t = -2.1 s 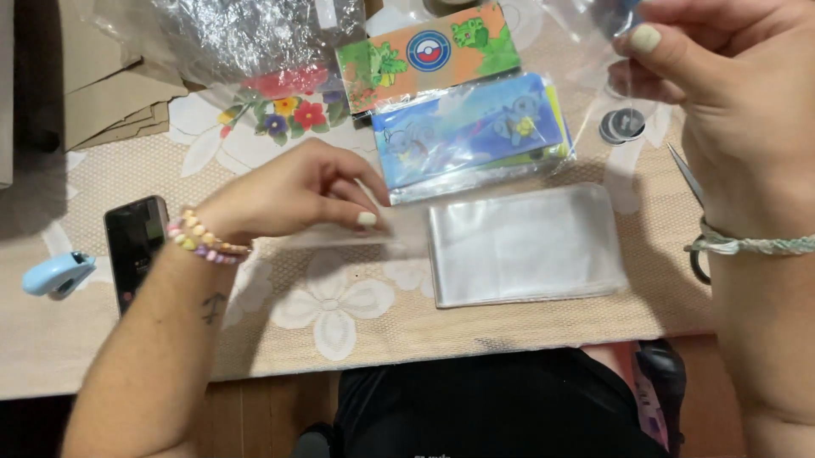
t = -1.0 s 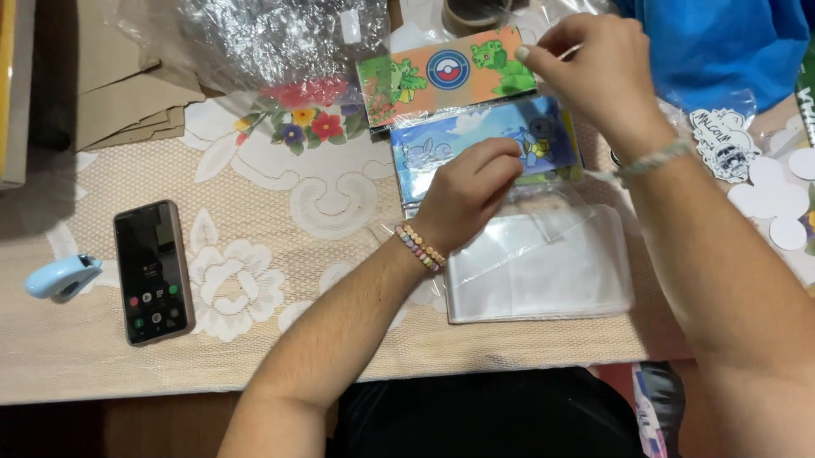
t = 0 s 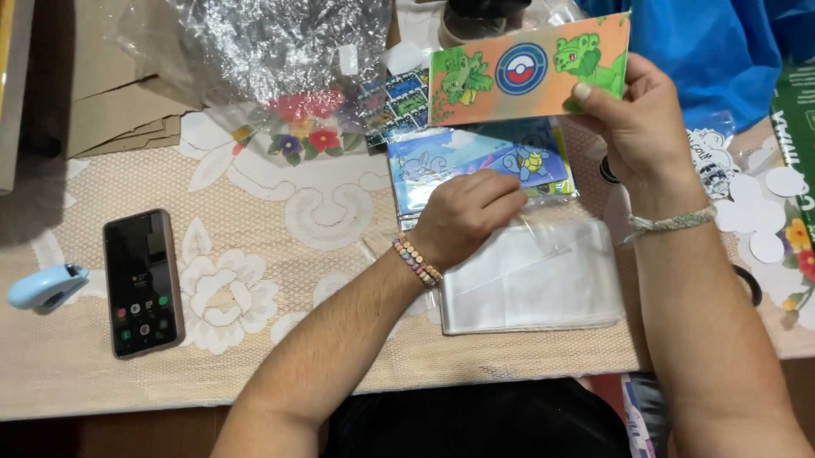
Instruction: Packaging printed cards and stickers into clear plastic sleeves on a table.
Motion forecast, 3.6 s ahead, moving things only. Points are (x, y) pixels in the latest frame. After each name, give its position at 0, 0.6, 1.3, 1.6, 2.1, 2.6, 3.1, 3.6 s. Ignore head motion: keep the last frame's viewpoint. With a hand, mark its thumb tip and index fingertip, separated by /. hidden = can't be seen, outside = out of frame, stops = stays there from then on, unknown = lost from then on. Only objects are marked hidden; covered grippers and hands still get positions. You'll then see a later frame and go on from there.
orange and green Pokémon card: (527, 70) (566, 73) (687, 134) (693, 202) (623, 182) (755, 126) (710, 225) (721, 220)
clear plastic sleeve: (478, 242) (482, 244) (496, 245) (486, 244) (486, 247) (491, 250) (506, 261) (504, 261)
left hand: (519, 196)/(519, 197) (518, 199)/(519, 199) (530, 206)/(524, 198) (512, 205)/(512, 199) (516, 188)/(513, 185) (522, 181)/(522, 191) (546, 188)/(545, 200) (551, 196)/(546, 205)
right hand: (574, 86)/(583, 63) (622, 101)/(611, 128) (632, 96)/(644, 72) (544, 205)/(562, 173) (664, 193)/(684, 137) outside/(797, 248) (793, 275)/(807, 243) (814, 278)/outside

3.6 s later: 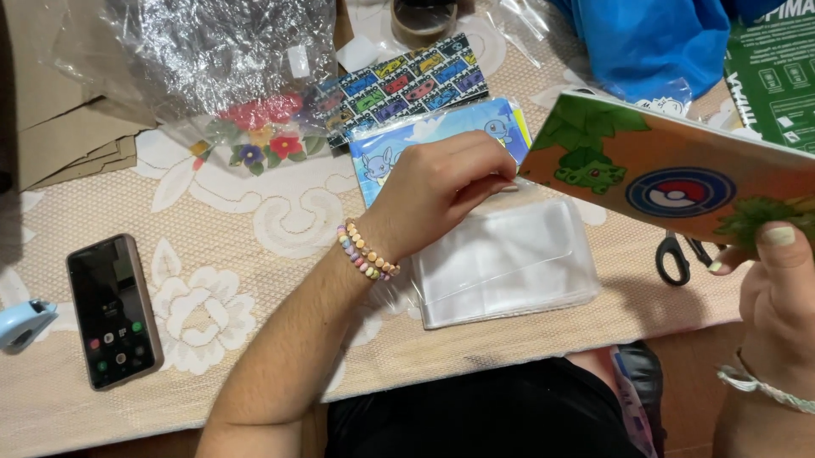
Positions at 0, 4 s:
orange and green Pokémon card: (681, 181) (559, 173)
clear plastic sleeve: (471, 244) (609, 141)
left hand: (511, 173)/(507, 183) (534, 177)/(530, 144)
right hand: (777, 229)/(780, 174) (636, 51)/(578, 9)

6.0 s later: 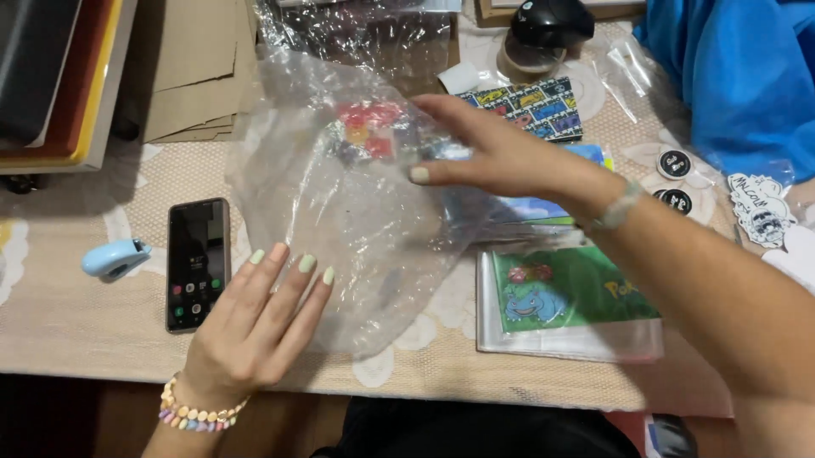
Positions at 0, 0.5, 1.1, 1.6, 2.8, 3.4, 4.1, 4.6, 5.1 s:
orange and green Pokémon card: (579, 288) (579, 288) (579, 288) (579, 288) (584, 276) (572, 291) (559, 294) stops
clear plastic sleeve: (577, 286) (577, 286) (577, 286) (577, 286) (580, 275) (570, 290) (557, 294) stops
crumpled clear plastic bag: (357, 210) (345, 234) (376, 240) (306, 246) (271, 237) stops
black smartphone: (197, 265) (197, 265) (197, 265) (194, 257) (252, 236) stops
round black Sub Zero sticker: (675, 202) (675, 202) (675, 202) (675, 202) (675, 202) (675, 202) (631, 209) (543, 239) (537, 239)
left hand: (312, 283)/(328, 278) (226, 316)/(261, 282) (269, 329)/(261, 262) (228, 289)/(140, 254) (526, 350)/(555, 304) (552, 348)/(562, 288) (539, 223)/(536, 210) (545, 254)/(546, 236) (532, 228)/(543, 219)
right hand: (416, 177)/(412, 100) (423, 161)/(427, 152) (433, 167)/(386, 88) (325, 172)/(263, 143) (565, 347)/(563, 282) (688, 224)/(686, 197) (638, 216)/(643, 195) (556, 240)/(558, 222) (545, 264)/(546, 239)

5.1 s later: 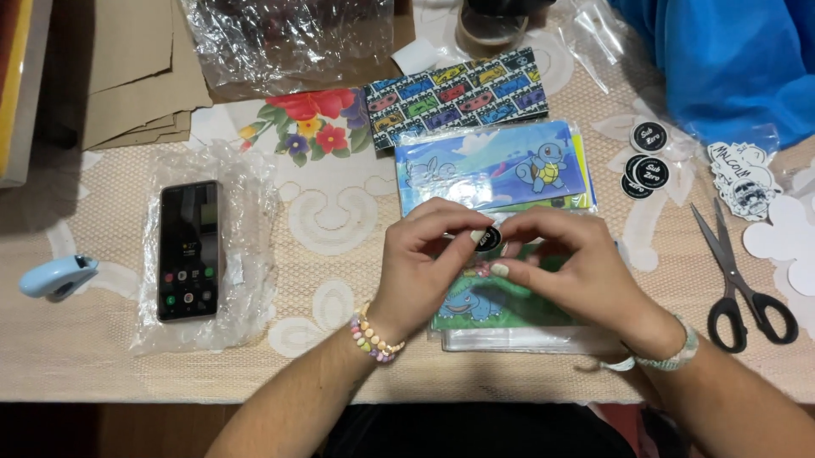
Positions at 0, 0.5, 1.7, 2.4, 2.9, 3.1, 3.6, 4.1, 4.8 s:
orange and green Pokémon card: (512, 293) (512, 293) (512, 293) (512, 293) (512, 293) (512, 293) (512, 293) (531, 286) (528, 283)
clear plastic sleeve: (509, 293) (509, 293) (509, 293) (509, 293) (509, 293) (509, 293) (509, 293) (529, 283) (526, 280)
round black Sub Zero sticker: (485, 238) (500, 237) (494, 239) (486, 236) (538, 172) (638, 176) outside (621, 268) (619, 266)
round white sticker backing: hidden hidden hidden (482, 230) (491, 242) (527, 239) (784, 214) stops
left hand: (477, 227)/(487, 217) (499, 250)/(503, 228) (497, 255)/(503, 224) (469, 234)/(481, 225) (483, 239)/(486, 224) (496, 257)/(493, 241) (478, 268)/(482, 266) (496, 324)/(517, 298) (534, 323)/(555, 296)
right hand: (496, 264)/(495, 237) (517, 221)/(514, 217) (516, 237)/(504, 231) (509, 252)/(499, 254) (511, 247)/(565, 191) (553, 239)/(600, 192) outside (617, 325)/(644, 292) (609, 318)/(633, 283)

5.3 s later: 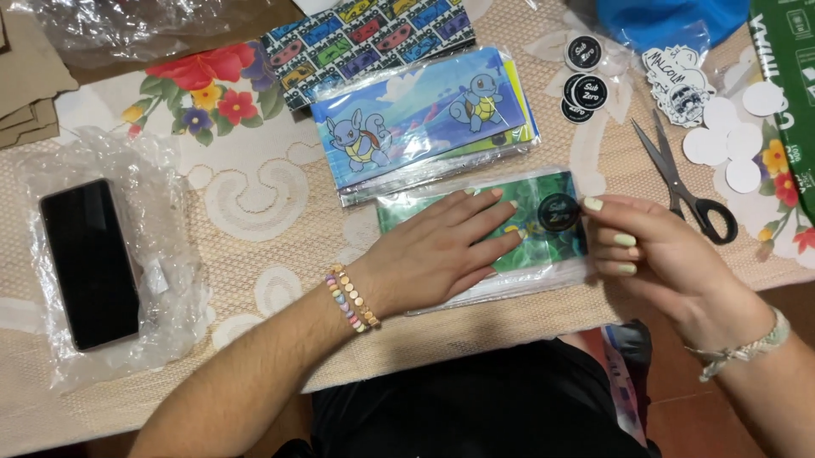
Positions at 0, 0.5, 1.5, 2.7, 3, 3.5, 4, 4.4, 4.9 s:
orange and green Pokémon card: (490, 229) (485, 230) (487, 230) (507, 225) (518, 220) (493, 168) (462, 118) (411, 107) (406, 98)
clear plastic sleeve: (488, 226) (482, 227) (484, 228) (504, 222) (518, 217) (493, 165) (465, 111) (413, 101) (409, 92)
round black Sub Zero sticker: (558, 212) (544, 207) (536, 206) (555, 205) (606, 207) (567, 154) (558, 130) (499, 141) (502, 129)
left hand: (494, 272)/(515, 239) (492, 270)/(514, 237) (493, 269)/(521, 237) (514, 290)/(475, 248) (424, 202)/(347, 98) (382, 173)/(331, 196) (320, 164)/(354, 137) (393, 180)/(406, 172) (393, 183)/(389, 158)
right hand: (586, 207)/(606, 222) (582, 196)/(571, 205) (549, 205)/(581, 196) (589, 214)/(588, 172) (617, 225)/(614, 198) (568, 144)/(591, 114) (590, 134)/(587, 116) (530, 136)/(531, 118) (538, 130)/(533, 111)

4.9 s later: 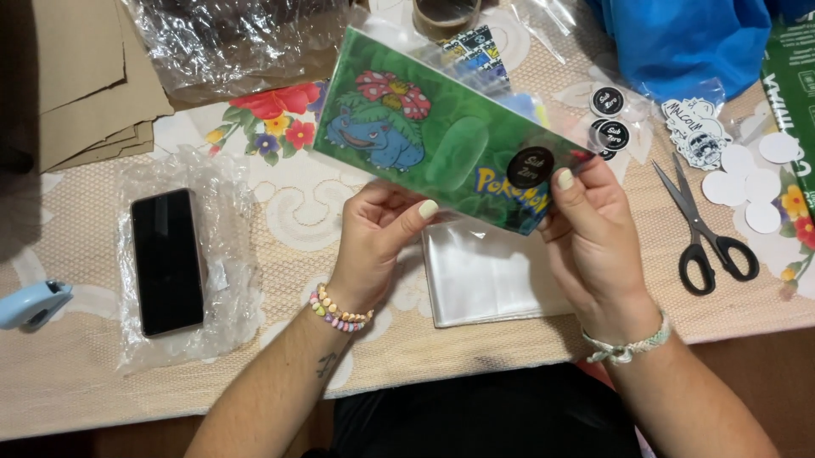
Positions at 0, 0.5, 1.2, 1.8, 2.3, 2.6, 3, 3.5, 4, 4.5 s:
orange and green Pokémon card: (448, 137) (408, 187) (455, 158) stops
clear plastic sleeve: (451, 132) (410, 182) (455, 154) stops
cassette-pattern printed card: (471, 59) (471, 59) (471, 59) (471, 59) (411, 82) (400, 74) (396, 70) (404, 75) stops
left hand: (434, 208)/(431, 187) (409, 206)/(416, 198) (388, 179)/(390, 170) (356, 158)/(352, 128) (343, 150)/(333, 117) (312, 126)/(314, 101) (324, 126)/(308, 96) (532, 289)/(539, 276) (562, 321)/(567, 309) (571, 305)/(566, 298)
right hand: (563, 169)/(558, 153) (502, 240)/(493, 227) (531, 140)/(547, 99) (494, 82)/(514, 63) (466, 63)/(495, 45) (461, 47)/(478, 41) (451, 36)/(473, 12) (601, 136)/(600, 130) (585, 168)/(580, 164) (584, 170)/(579, 164)

